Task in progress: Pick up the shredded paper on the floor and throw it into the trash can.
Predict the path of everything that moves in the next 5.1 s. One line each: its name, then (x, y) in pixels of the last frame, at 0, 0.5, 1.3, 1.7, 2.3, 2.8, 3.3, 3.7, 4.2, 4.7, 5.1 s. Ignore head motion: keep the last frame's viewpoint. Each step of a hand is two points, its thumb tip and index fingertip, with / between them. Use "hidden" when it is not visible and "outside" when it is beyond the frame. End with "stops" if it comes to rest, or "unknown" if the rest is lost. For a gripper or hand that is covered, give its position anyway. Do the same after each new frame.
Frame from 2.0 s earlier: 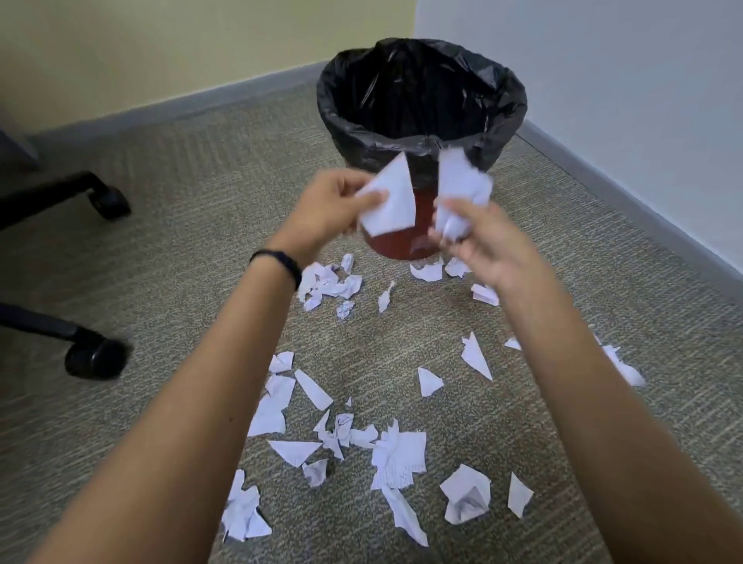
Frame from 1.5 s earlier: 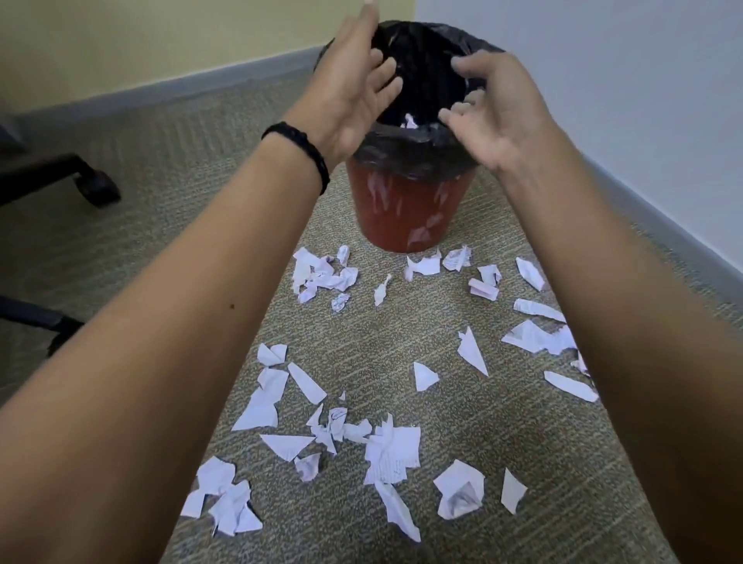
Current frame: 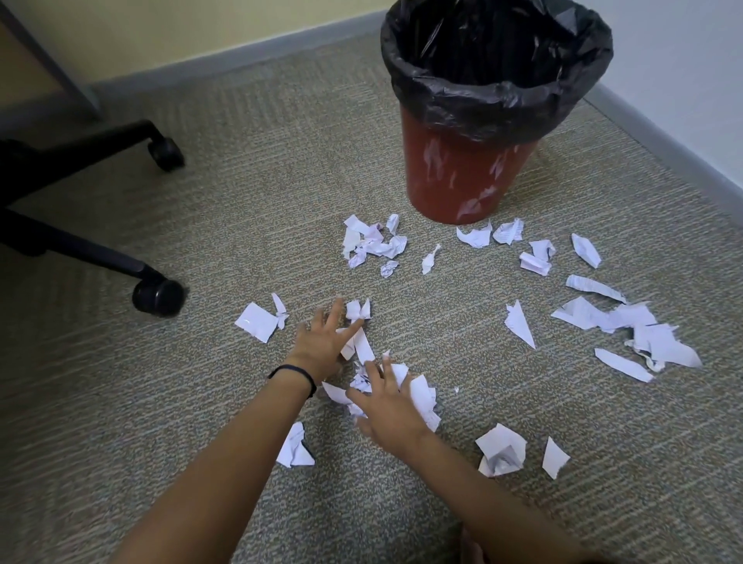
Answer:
bunch of small crumpled paper scraps: (365, 380) (396, 366) (552, 100) (502, 79) hidden hidden hidden hidden hidden hidden hidden
small bunch of paper scraps: (358, 310) (365, 310) (375, 324) (386, 271) (491, 25) hidden hidden hidden hidden hidden hidden
bunch of large paper scraps: (632, 323) (632, 323) (632, 323) (632, 323) (632, 323) (632, 323) (595, 254) (562, 266) (548, 67) hidden hidden
left hand: (334, 362)/(360, 314) (348, 365)/(374, 318) (342, 342)/(353, 340) (381, 296)/(388, 285) (476, 5)/(476, 19) (398, 310)/(388, 270) (374, 348)/(380, 294) (374, 349)/(381, 295) (372, 349)/(381, 296) (369, 340)/(376, 300) (431, 434)/(454, 391)
right hand: (359, 419)/(351, 392) (422, 379)/(404, 371) (553, 85)/(552, 81) (522, 31)/(517, 29) (534, 298)/(521, 289) (615, 314)/(652, 305) (549, 322)/(587, 304) (551, 324)/(562, 320) (539, 62)/(517, 59) (509, 126)/(508, 97) (509, 417)/(534, 400)

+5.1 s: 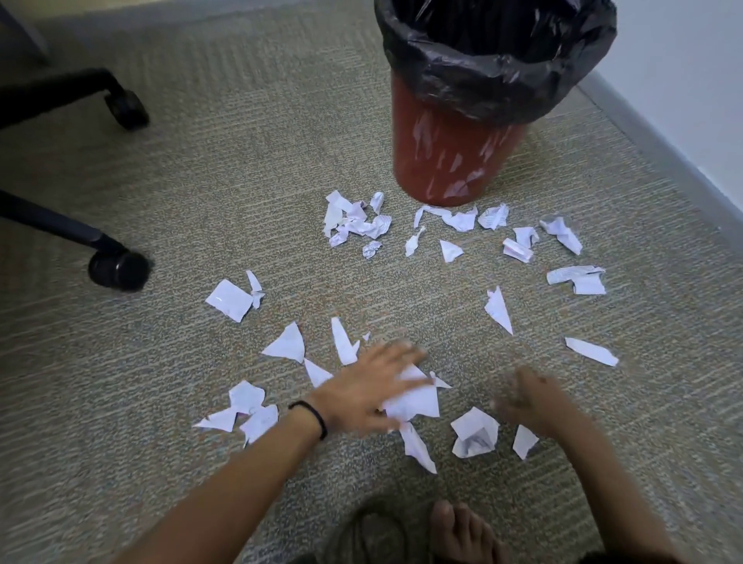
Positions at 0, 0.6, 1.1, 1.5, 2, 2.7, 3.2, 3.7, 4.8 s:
large torn paper pieces: (412, 398) (405, 361) (387, 370) (389, 372) (392, 375) (390, 374) (388, 381) (417, 256) hidden
crumpled white paper pieces: (475, 431) (472, 440) (471, 432) (469, 444) (471, 434) (474, 447) (435, 421) (488, 275) hidden
left hand: (408, 417)/(432, 375) (389, 387)/(402, 374) (359, 366)/(375, 354) (360, 363)/(369, 363) (395, 364)/(384, 348) (394, 395)/(383, 349) (386, 378)/(383, 360) (425, 263)/(417, 246) (266, 351)/(247, 313)
right hand: (484, 400)/(509, 384) (428, 388)/(425, 372) (451, 440)/(494, 390) (478, 427)/(472, 428) (472, 432)/(459, 417) (473, 446)/(484, 438) (444, 423)/(433, 391) (479, 286)/(480, 271) (394, 347)/(417, 314)

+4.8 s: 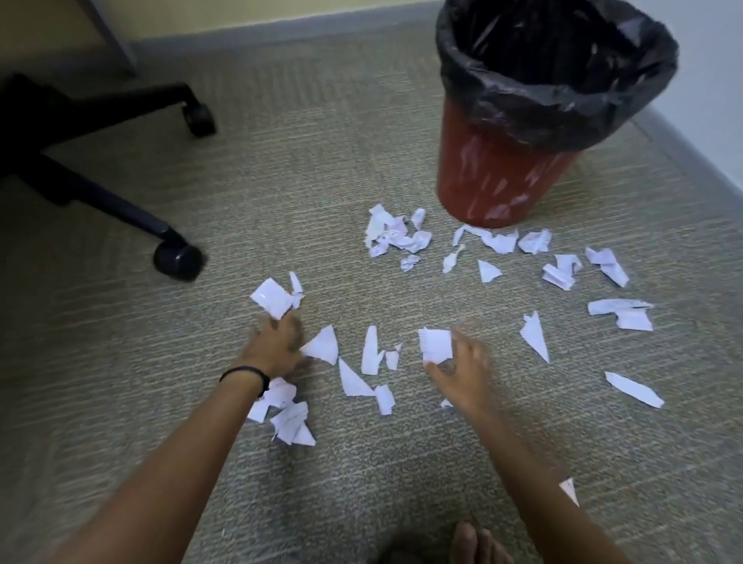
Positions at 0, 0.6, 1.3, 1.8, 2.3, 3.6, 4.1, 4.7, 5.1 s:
bunch of angular paper scraps: (283, 410) (281, 422) (283, 416) (297, 397) (454, 164) hidden hidden hidden hidden
bunch of flat paper scraps: (435, 344) (327, 353) (351, 373) (388, 381) (549, 194) hidden hidden hidden hidden
few small paper scraps: hidden hidden hidden hidden (392, 396) (392, 396) (397, 394) (380, 399) (393, 419)
small white paper scraps: (569, 490) (569, 490) (569, 490) (569, 490) (569, 490) (569, 490) (561, 490) (447, 408) (428, 386)
left hand: (302, 350)/(288, 312) (295, 403)/(270, 358) (280, 400)/(287, 366) (293, 385)/(292, 373) (442, 184)/(436, 191) (404, 421)/(416, 350) (387, 415)/(395, 360) (367, 386)/(380, 390) (401, 421)/(391, 391)
right hand: (426, 361)/(451, 331) (326, 357)/(335, 344) (371, 391)/(344, 369) (398, 384)/(386, 381) (538, 203)/(553, 192) (555, 450)/(544, 441) (546, 500)/(561, 493) (451, 412)/(446, 409) (425, 394)/(412, 372)

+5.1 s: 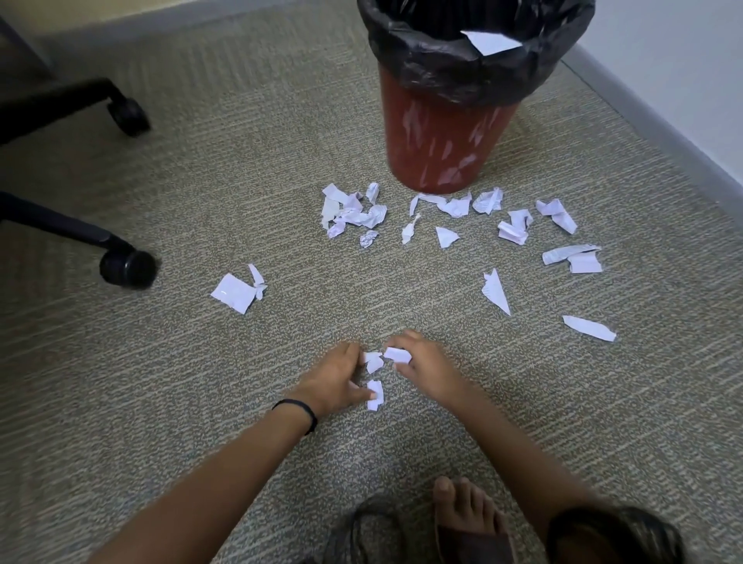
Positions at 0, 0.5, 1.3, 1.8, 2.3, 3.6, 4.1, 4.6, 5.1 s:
few small paper scraps: (370, 392) (371, 389) (416, 86) hidden hidden hidden hidden hidden hidden
small white paper scraps: (397, 355) (367, 361) (523, 75) hidden hidden hidden hidden hidden hidden
square paper piece: (233, 293) (233, 293) (233, 293) (233, 293) (233, 293) (348, 102) hidden hidden hidden
triangular paper piece: (496, 291) (496, 291) (496, 291) (496, 291) (496, 291) (494, 74) hidden hidden hidden
handful of crumpled paper scraps: (540, 230) (540, 230) (540, 230) (540, 230) (540, 230) (540, 230) (540, 230) (540, 230) (524, 199)
left hand: (376, 392)/(363, 365) (370, 384)/(365, 370) (423, 92)/(416, 106) outside (304, 266)/(291, 243) (340, 94)/(347, 97) outside (329, 231)/(312, 203) (349, 255)/(325, 205)
right hand: (396, 364)/(382, 344) (369, 354)/(360, 353) (511, 71)/(519, 57) (531, 40)/outside (521, 248)/(513, 231) (492, 57)/(494, 43) (530, 27)/outside (543, 283)/(570, 271) (502, 212)/(525, 198)

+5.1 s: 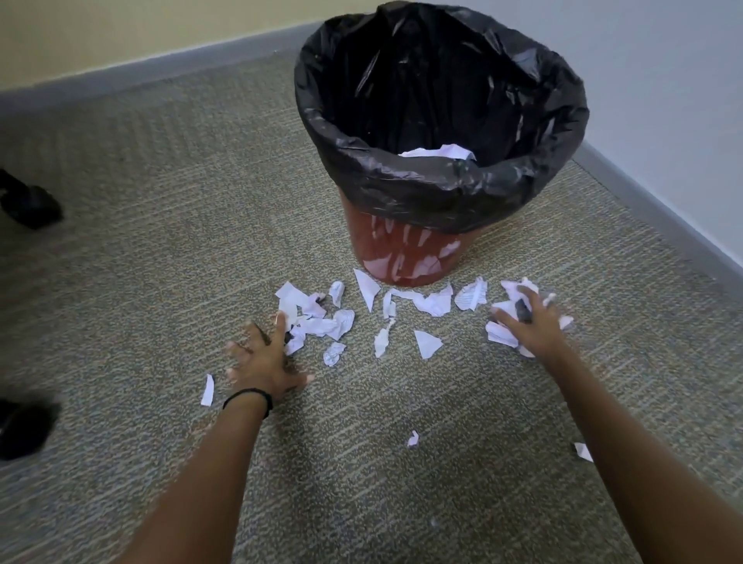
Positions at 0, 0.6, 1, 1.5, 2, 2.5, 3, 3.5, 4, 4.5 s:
handful of crumpled paper scraps: (519, 312) (385, 300) (384, 275) outside outside hidden hidden hidden hidden hidden
bunch of crumpled paper scraps: (309, 317) (309, 317) (346, 306) (339, 327) (356, 15) hidden hidden hidden hidden hidden
bunch of torn paper scraps: hidden hidden hidden (366, 256) (366, 256) (366, 256) (376, 296) (375, 303) (384, 344) (384, 381)
few crumpled paper pieces: (471, 294) (471, 294) (471, 294) (471, 294) (471, 294) (471, 294) (471, 283) (467, 298) (426, 369) (417, 395)
left hand: (312, 375)/(279, 311) (309, 372)/(299, 298) (351, 345)/(350, 287) (348, 333)/(354, 323) (374, 17)/outside (291, 181)/(284, 145) (394, 296)/(356, 256) (356, 293)/(361, 269) (393, 352)/(385, 329) (373, 383)/(385, 378)
right hand: (491, 312)/(514, 290) (399, 341)/(377, 319) (394, 331)/(386, 315) (387, 205)/(375, 194) (488, 38)/(479, 35) (550, 234)/(547, 207) (443, 293)/(473, 262) (464, 293)/(465, 293) (408, 391)/(404, 352) (408, 404)/(399, 372)

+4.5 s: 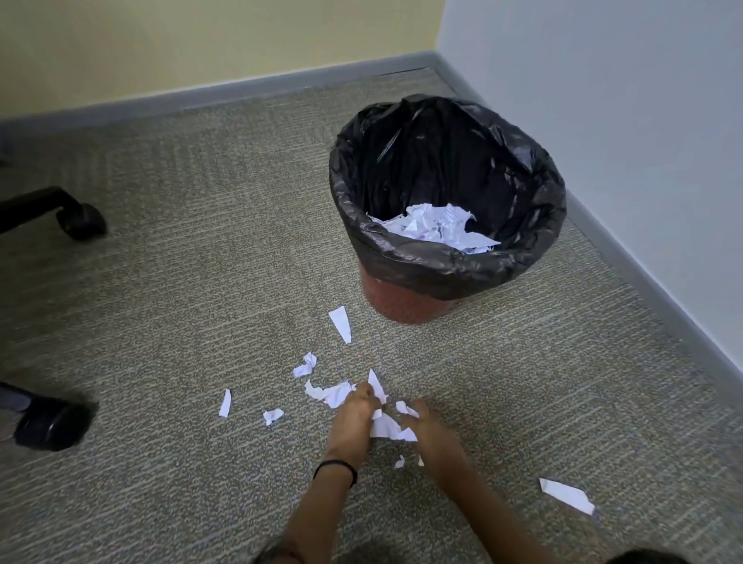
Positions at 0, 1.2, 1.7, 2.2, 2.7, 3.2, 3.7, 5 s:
long paper strip: (567, 495) (567, 495) (555, 503) (533, 457) (537, 264) hidden hidden hidden
tiny paper scrap: (399, 462) (399, 462) (399, 462) (399, 462) (440, 417) hidden hidden hidden
thin paper scraps: (225, 404) (225, 404) (225, 404) (225, 404) (225, 404) (225, 404) hidden (267, 408)
small bunch of crumpled paper: (331, 393) (331, 393) (331, 393) (331, 393) (331, 393) (331, 393) (337, 397) (350, 440)
left hand: (369, 409)/(380, 405) (422, 169)/(411, 154) (423, 445)/(427, 419) (396, 467)/(398, 450) (443, 420)/(436, 426) (415, 213)/(422, 193) (251, 408)/(234, 376) (274, 423)/(271, 400)
right hand: (398, 432)/(393, 402) (556, 206)/(548, 176) (548, 515)/(554, 496) (522, 451)/(535, 469) (542, 270)/(540, 244) (484, 303)/(470, 289) (341, 436)/(337, 386) (361, 441)/(337, 432)

